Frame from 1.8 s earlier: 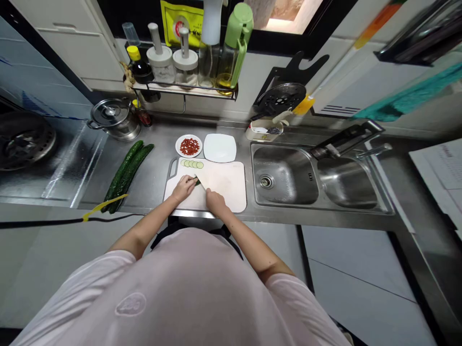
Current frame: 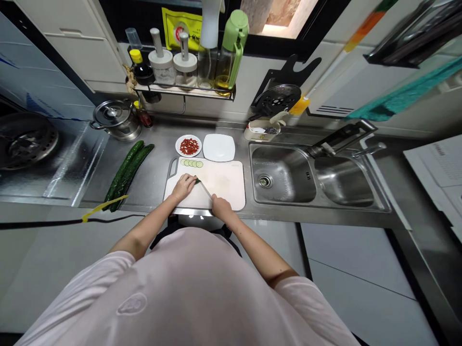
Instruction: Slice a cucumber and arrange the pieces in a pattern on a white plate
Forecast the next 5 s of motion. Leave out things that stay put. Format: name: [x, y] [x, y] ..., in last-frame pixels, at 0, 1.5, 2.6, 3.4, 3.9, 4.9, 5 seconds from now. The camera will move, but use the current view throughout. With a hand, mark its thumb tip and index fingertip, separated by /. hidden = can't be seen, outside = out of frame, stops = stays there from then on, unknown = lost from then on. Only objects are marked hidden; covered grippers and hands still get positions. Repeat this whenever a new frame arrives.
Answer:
kitchen knife with black handle: [209, 193] [226, 191] [227, 193] [223, 190] [223, 182] stops
thin cucumber slice: hidden [209, 181] [204, 164] stops
left hand: [194, 182]/[198, 178] [209, 184]/[210, 179] [200, 164]/[202, 161] [190, 169]/[191, 168] [189, 180]/[191, 178] stops
right hand: [217, 205]/[214, 200] [227, 194]/[228, 184] [233, 198]/[233, 189] [231, 196]/[230, 188] [226, 189]/[227, 191] [223, 190]/[225, 190] [223, 191]/[225, 190]

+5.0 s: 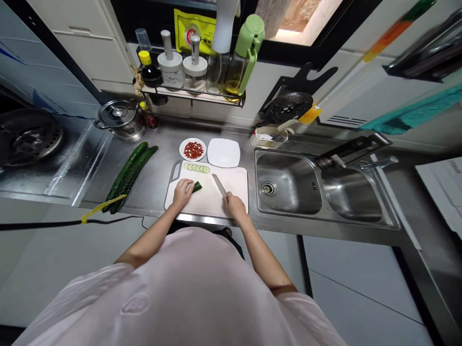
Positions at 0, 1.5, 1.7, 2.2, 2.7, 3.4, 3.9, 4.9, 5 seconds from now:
kitchen knife with black handle: [222, 189] [213, 189] [208, 188] [206, 188] [206, 189] [208, 192] [202, 184] [203, 186] [205, 190]
right hand: [225, 198]/[227, 197] [217, 197]/[218, 197] [213, 196]/[213, 196] [209, 197]/[210, 196] [211, 198]/[211, 198] [213, 202]/[212, 200] [208, 192]/[206, 190] [209, 195]/[207, 194] [211, 200]/[210, 198]

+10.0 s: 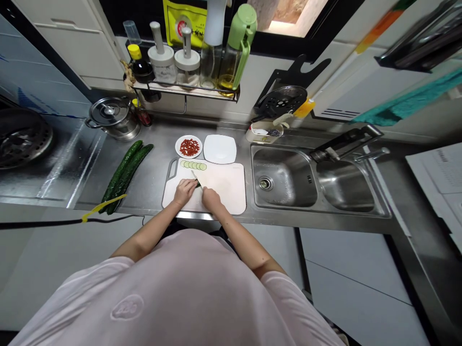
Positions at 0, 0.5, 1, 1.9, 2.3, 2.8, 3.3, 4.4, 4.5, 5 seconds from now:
kitchen knife with black handle: [200, 185] [200, 186] [201, 187] [204, 192] [205, 194] [207, 194] [215, 189] [227, 196] stops
thin cucumber slice: hidden hidden hidden hidden hidden [199, 182] [208, 181] [206, 169] stops
left hand: [196, 186]/[199, 183] [195, 186]/[199, 183] [196, 186]/[199, 183] [196, 186]/[199, 183] [196, 186]/[198, 183] [195, 185]/[196, 182] [190, 180]/[192, 178] [204, 169]/[205, 166] stops
right hand: [207, 194]/[204, 193] [208, 196]/[205, 194] [208, 198]/[206, 196] [211, 201]/[208, 200] [211, 203]/[209, 202] [212, 202]/[211, 202] [223, 197]/[221, 192] [234, 202]/[233, 195] stops

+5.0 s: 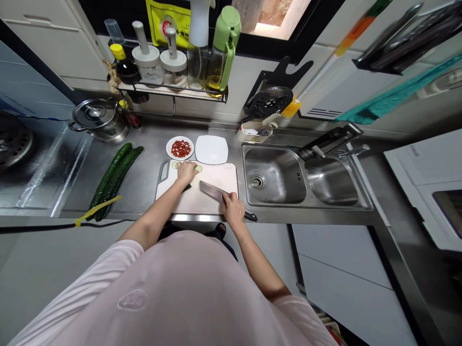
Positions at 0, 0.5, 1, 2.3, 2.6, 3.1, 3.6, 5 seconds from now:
kitchen knife with black handle: [219, 195] [218, 196] [218, 195] [197, 189] [195, 188] [195, 188] [199, 194] [191, 183]
left hand: [198, 171]/[197, 169] [198, 170]/[197, 168] [185, 167]/[185, 165] [185, 188]/[188, 183] stops
right hand: [225, 203]/[224, 195] [224, 203]/[223, 195] [224, 203]/[222, 195] [201, 197]/[202, 195] [200, 197]/[200, 195] [200, 198]/[200, 196] [205, 205]/[204, 202] [199, 194]/[196, 191]

